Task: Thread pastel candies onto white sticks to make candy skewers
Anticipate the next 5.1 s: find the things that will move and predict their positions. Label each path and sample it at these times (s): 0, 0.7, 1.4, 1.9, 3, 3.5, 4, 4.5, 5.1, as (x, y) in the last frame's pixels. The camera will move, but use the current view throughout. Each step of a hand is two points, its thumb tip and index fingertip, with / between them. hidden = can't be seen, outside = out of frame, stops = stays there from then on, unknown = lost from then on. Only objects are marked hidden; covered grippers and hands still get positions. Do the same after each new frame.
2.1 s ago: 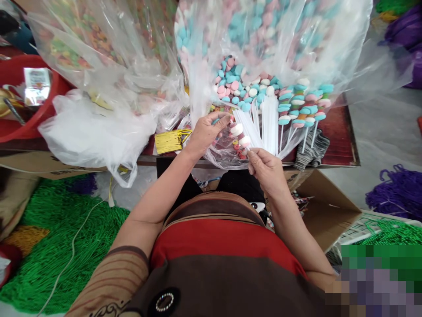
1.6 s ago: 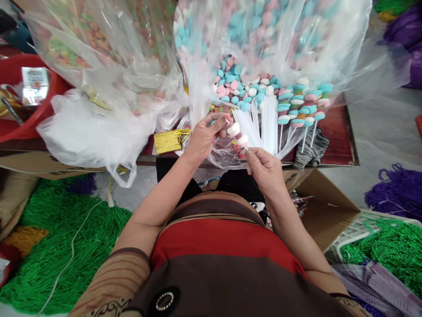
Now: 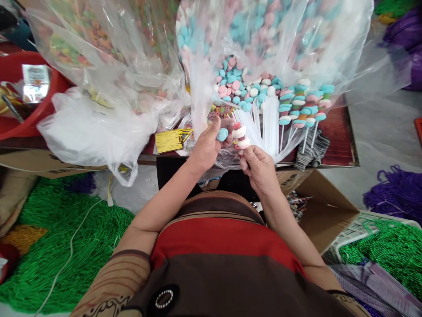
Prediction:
white stick with pink and white candies: (241, 136) (231, 146) (233, 145) (230, 140) (274, 119) (296, 104) stops
round blue candy: (222, 135) (220, 128) (224, 132) (224, 125) (271, 102) (296, 90) stops
left hand: (222, 112)/(234, 123) (218, 115)/(226, 110) (223, 134)/(232, 121) (221, 122)/(228, 115) (227, 126)/(223, 103) (209, 120)/(210, 108) (211, 121)/(212, 117) (212, 123)/(214, 119) (236, 132)/(235, 133)
right hand: (244, 145)/(240, 156) (238, 156)/(236, 165) (242, 158)/(235, 164) (235, 152)/(229, 158) (270, 142)/(260, 143) (289, 126)/(288, 124) (235, 127)/(236, 128) (248, 119)/(246, 121) (232, 142)/(234, 144)

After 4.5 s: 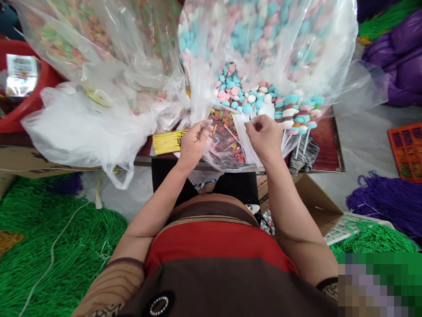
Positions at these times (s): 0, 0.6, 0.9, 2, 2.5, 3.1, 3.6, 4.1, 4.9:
white plastic stick: hidden (233, 141) (238, 142) (257, 166) (258, 166) (259, 160) (262, 148) (262, 132) (257, 132)
round pink candy: hidden hidden hidden hidden hidden hidden (229, 97) (238, 130) (227, 131)
left hand: (212, 126)/(213, 122) (236, 137)/(234, 137) (241, 134)/(237, 133) (219, 92)/(218, 94) (218, 104)/(216, 101) (218, 103)/(220, 100) (228, 95)/(231, 86) (233, 124)/(231, 124) (234, 129)/(230, 125)
right hand: (246, 125)/(244, 126) (231, 146)/(232, 148) (238, 145)/(237, 147) (260, 142)/(249, 145) (262, 142)/(250, 146) (263, 136)/(252, 140) (260, 129)/(254, 129) (243, 129)/(243, 132) (241, 134)/(238, 132)

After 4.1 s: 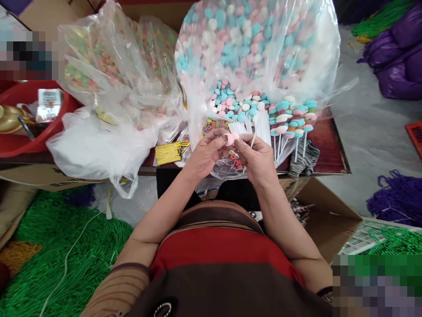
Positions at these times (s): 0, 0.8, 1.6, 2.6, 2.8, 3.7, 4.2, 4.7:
white plastic stick: (253, 140) (249, 139) (228, 157) (231, 157) (228, 146) (247, 147) (245, 148) (242, 151)
round pink candy: (231, 139) (222, 140) (221, 140) (219, 140) (224, 141) (247, 149) (245, 151) (242, 153)
left hand: (227, 133)/(226, 134) (228, 138)/(225, 134) (224, 138)/(221, 133) (224, 140)/(223, 136) (235, 149)/(237, 147) (203, 151)/(202, 154) (204, 144)/(205, 147) (209, 136)/(209, 137)
right hand: (235, 138)/(237, 140) (234, 143)/(232, 140) (226, 166)/(222, 177) (230, 161)/(225, 170) (228, 155)/(228, 172) (244, 153)/(242, 158) (242, 155)/(240, 162) (239, 157)/(239, 163)

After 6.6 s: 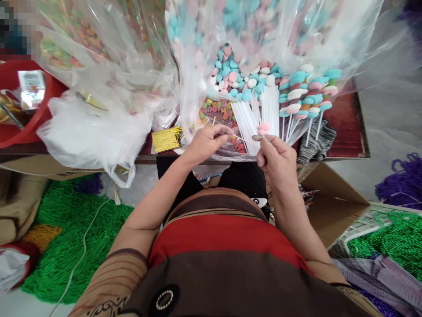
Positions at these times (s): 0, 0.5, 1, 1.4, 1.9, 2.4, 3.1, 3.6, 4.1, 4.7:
white plastic stick: (264, 126) (264, 129) (253, 134) (233, 143) (233, 145) (238, 137) (239, 138) (233, 144) (235, 143) (256, 137)
round pink candy: (264, 129) (263, 131) (254, 137) (236, 146) (235, 148) (240, 140) (241, 142) (235, 148) (238, 147) (257, 140)
small red ring candy: hidden hidden hidden (219, 126) (220, 126) (227, 131) (238, 139) (232, 144) (242, 141) (255, 136)
small pinkish-red ring candy: hidden hidden hidden hidden hidden hidden (217, 123) (215, 123) (233, 142) (254, 133)
left hand: (231, 135)/(233, 135) (214, 130)/(214, 135) (216, 135)/(219, 135) (220, 123)/(218, 122) (219, 126)/(222, 123) (232, 135)/(238, 132) (219, 125)/(221, 123) (217, 117)/(223, 121) (241, 138)/(239, 146) (224, 88)/(229, 90)
right hand: (258, 136)/(249, 140) (261, 137)/(251, 141) (249, 143)/(242, 148) (235, 152)/(230, 160) (235, 155)/(232, 165) (237, 146)/(232, 154) (242, 148)/(234, 154) (235, 154)/(228, 160) (236, 150)/(231, 159) (253, 145)/(250, 158)

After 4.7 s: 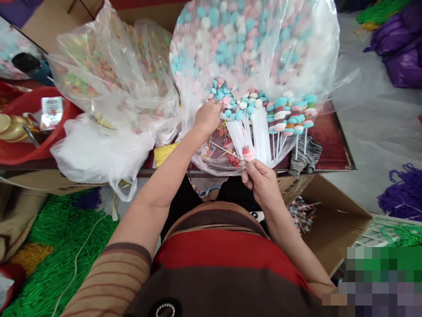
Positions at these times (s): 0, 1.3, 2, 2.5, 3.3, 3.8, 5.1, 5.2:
white plastic stick: (248, 152) (248, 152) (251, 152) (254, 122) (243, 135) (240, 137) (232, 162) (231, 160)
round pink candy: (249, 155) (250, 156) (252, 156) (254, 125) (244, 138) (241, 140) (233, 163) (232, 161)
small red ring candy: (247, 151) (248, 151) (250, 152) (253, 120) (243, 133) (239, 135) (230, 160) (230, 157)
small pinkish-red ring candy: (246, 149) (246, 148) (249, 149) (253, 117) (242, 130) (238, 132) (228, 158) (228, 156)
round white candy: hidden hidden hidden (228, 130) (230, 149) (220, 145) (223, 146) (229, 150)
left hand: (220, 109)/(224, 111) (217, 110)/(212, 111) (213, 109)/(215, 106) (226, 131)/(223, 132) (231, 143)/(230, 147) (222, 144)/(220, 141) (222, 148)/(228, 143) (225, 151)/(233, 146)
right hand: (246, 160)/(244, 171) (248, 160)/(244, 172) (251, 160)/(246, 172) (245, 130)/(240, 139) (228, 148)/(235, 147) (237, 148)/(232, 154) (231, 168)/(227, 178) (229, 166)/(228, 177)

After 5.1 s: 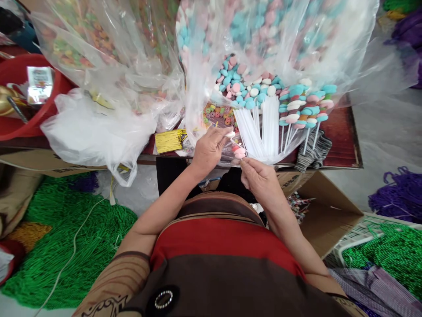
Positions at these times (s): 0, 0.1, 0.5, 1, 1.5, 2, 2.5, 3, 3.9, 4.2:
white plastic stick: (239, 151) (238, 149) (251, 144) (251, 145) (250, 145) (234, 147) (240, 145) (250, 144) (238, 148) (238, 148)
round pink candy: (240, 153) (239, 151) (251, 147) (252, 147) (251, 148) (236, 150) (241, 147) (251, 146) (239, 150) (239, 149)
small red ring candy: (237, 150) (237, 147) (250, 141) (250, 142) (249, 143) (233, 145) (239, 143) (249, 141) (236, 146) (236, 145)
small pinkish-red ring candy: (235, 147) (236, 145) (249, 139) (249, 140) (247, 140) (232, 143) (238, 140) (248, 138) (235, 144) (235, 143)
round white candy: (230, 135) (236, 140) (249, 134) (248, 133) (247, 135) (229, 137) (237, 135) (248, 133) (233, 138) (232, 138)
small orange ring candy: hidden hidden hidden hidden hidden (220, 123) (235, 131) (246, 128) (229, 135) (229, 133)
left hand: (229, 136)/(235, 132) (231, 140)/(240, 135) (211, 118)/(217, 109) (199, 119)/(199, 124) (206, 122)/(204, 126) (227, 121)/(216, 127) (227, 130)/(228, 131) (215, 118)/(212, 121) (228, 119)/(222, 122) (230, 124)/(227, 126)
right hand: (238, 158)/(232, 168) (236, 156)/(233, 168) (246, 151)/(242, 158) (249, 152)/(244, 160) (247, 152)/(245, 162) (234, 156)/(227, 162) (239, 152)/(233, 159) (246, 152)/(243, 161) (237, 155)/(230, 163) (237, 155)/(230, 163)

